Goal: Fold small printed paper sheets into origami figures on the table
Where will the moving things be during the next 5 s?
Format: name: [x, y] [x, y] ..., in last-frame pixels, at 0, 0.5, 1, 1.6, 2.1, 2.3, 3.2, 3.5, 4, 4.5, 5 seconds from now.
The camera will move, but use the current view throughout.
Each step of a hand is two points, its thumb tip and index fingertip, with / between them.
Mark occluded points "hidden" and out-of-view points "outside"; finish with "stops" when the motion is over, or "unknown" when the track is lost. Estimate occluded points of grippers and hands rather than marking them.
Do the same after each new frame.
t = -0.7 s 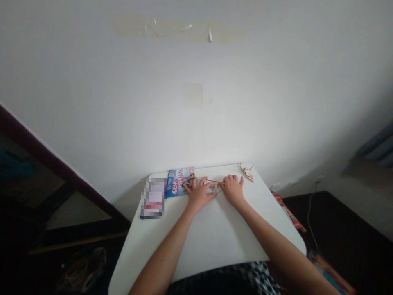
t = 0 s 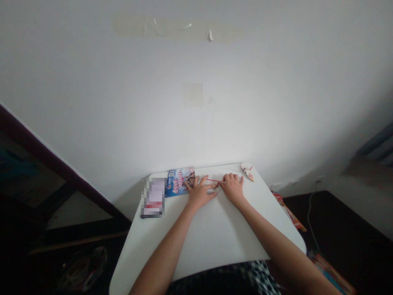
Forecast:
right hand: [220, 182]/[224, 181] [220, 183]/[224, 181] [223, 185]/[226, 181] [227, 182]/[227, 182] [228, 181]/[227, 181] [229, 181]/[226, 181] [229, 179]/[227, 180] [228, 180]/[227, 180] [226, 183]/[227, 179] [223, 187]/[226, 179] [223, 186]/[226, 180]

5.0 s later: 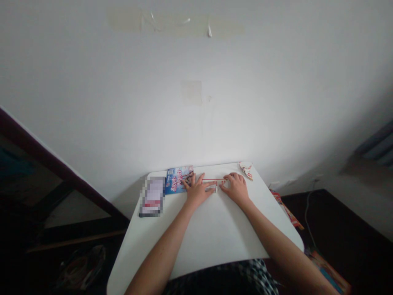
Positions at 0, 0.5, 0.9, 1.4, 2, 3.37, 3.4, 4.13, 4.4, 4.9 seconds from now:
right hand: [222, 185]/[225, 178] [218, 190]/[224, 178] [218, 189]/[224, 178] [219, 189]/[223, 178] [224, 183]/[226, 178] [229, 178]/[228, 178] [229, 178]/[228, 178] [224, 182]/[226, 179] [222, 184]/[226, 179] [218, 190]/[225, 179]

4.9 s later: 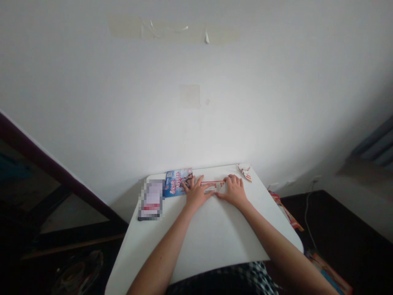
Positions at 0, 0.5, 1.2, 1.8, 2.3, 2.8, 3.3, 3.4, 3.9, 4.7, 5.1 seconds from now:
left hand: [214, 192]/[214, 184] [213, 192]/[214, 184] [213, 192]/[214, 184] [213, 192]/[213, 184] [213, 193]/[214, 185] [213, 197]/[212, 184] [213, 192]/[213, 184] [213, 191]/[213, 184] [206, 186]/[201, 172] [207, 190]/[208, 185] [211, 191]/[213, 189]
right hand: [217, 193]/[225, 181] [219, 190]/[224, 181] [220, 188]/[224, 181] [225, 181]/[226, 180] [228, 179]/[227, 178] [227, 180]/[224, 176] [224, 186]/[219, 182] [223, 185]/[219, 183] [224, 182]/[221, 182] [222, 185]/[218, 183] [222, 185]/[218, 183]

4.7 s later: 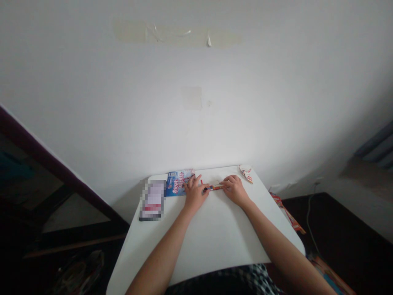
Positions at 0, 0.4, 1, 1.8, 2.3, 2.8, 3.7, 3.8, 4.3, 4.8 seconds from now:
right hand: [222, 186]/[219, 184] [223, 186]/[219, 184] [221, 189]/[216, 186] [219, 196]/[216, 188] [221, 189]/[216, 186] [224, 188]/[219, 186] [222, 184]/[222, 185] stops

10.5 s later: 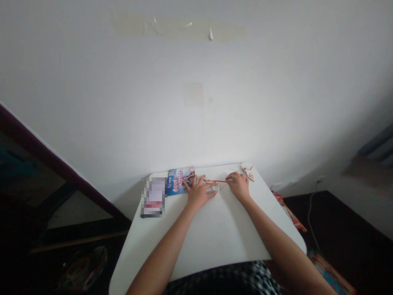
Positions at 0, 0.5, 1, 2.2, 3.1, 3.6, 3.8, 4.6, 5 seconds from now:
right hand: [228, 180]/[226, 180] [231, 180]/[226, 180] [232, 179]/[228, 178] [222, 186]/[223, 178] [219, 192]/[223, 180] [221, 186]/[222, 180] [222, 186]/[223, 180] [219, 193]/[223, 180] [222, 187]/[223, 180]

